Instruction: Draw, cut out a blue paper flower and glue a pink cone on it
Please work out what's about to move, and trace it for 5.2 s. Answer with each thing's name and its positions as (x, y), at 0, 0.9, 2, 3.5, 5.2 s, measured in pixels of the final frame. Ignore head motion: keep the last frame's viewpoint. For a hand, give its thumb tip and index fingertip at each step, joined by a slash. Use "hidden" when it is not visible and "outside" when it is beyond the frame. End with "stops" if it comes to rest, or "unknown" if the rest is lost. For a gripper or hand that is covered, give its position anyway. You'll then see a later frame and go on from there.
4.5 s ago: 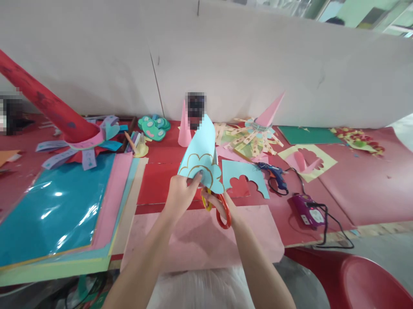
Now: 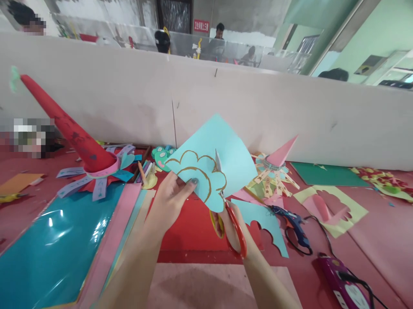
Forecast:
left hand: (198, 178)/(197, 169) (187, 172)/(187, 169) (187, 176)/(185, 185) (190, 176)/(188, 180) (195, 178)/(200, 177)

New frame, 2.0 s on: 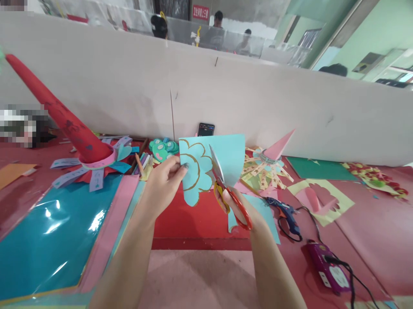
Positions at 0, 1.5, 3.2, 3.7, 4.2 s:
left hand: (186, 166)/(184, 175) (189, 166)/(187, 170) (194, 168)/(199, 168) (215, 175)/(210, 177) (197, 163)/(200, 179)

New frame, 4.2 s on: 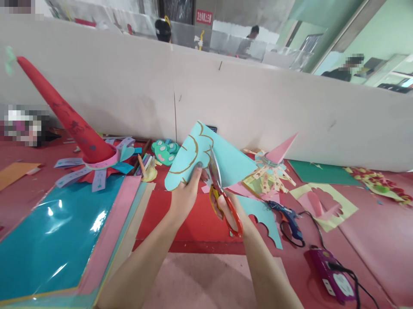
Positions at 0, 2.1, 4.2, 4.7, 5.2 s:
left hand: (201, 165)/(203, 180) (203, 169)/(209, 184) (189, 168)/(192, 166) (202, 171)/(201, 171) (213, 173)/(213, 181)

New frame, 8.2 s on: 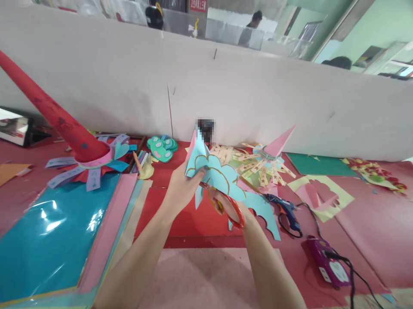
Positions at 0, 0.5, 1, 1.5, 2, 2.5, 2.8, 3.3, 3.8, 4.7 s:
left hand: (205, 168)/(205, 171) (205, 168)/(203, 171) (204, 164)/(206, 165) (200, 164)/(201, 166) (195, 162)/(194, 165) (190, 160)/(184, 170) (189, 161)/(185, 169) (195, 169)/(188, 176) (196, 168)/(189, 175) (190, 166)/(188, 170)

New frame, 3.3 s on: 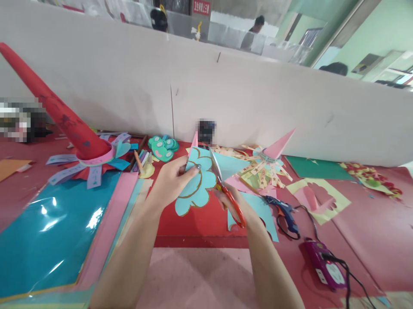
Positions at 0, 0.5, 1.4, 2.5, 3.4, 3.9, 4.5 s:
left hand: (197, 169)/(190, 175) (198, 167)/(191, 174) (193, 166)/(190, 169) (211, 170)/(205, 162) (200, 161)/(203, 175) (205, 167)/(206, 179) (204, 164)/(205, 180)
right hand: (213, 191)/(221, 198) (212, 192)/(223, 203) (218, 191)/(228, 206) (219, 184)/(226, 203) (207, 189)/(213, 200) (212, 186)/(212, 199) (212, 186)/(214, 201)

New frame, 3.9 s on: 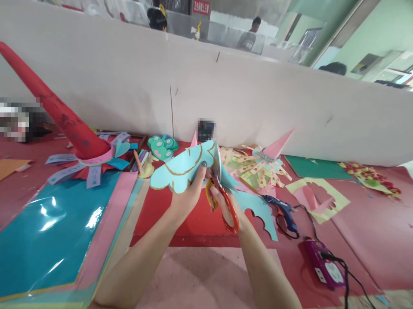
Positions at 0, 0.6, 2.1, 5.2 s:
left hand: (204, 166)/(205, 179) (204, 163)/(204, 179) (195, 163)/(195, 178) (204, 174)/(204, 173)
right hand: (211, 185)/(211, 198) (212, 185)/(213, 200) (210, 188)/(216, 201) (224, 197)/(232, 205)

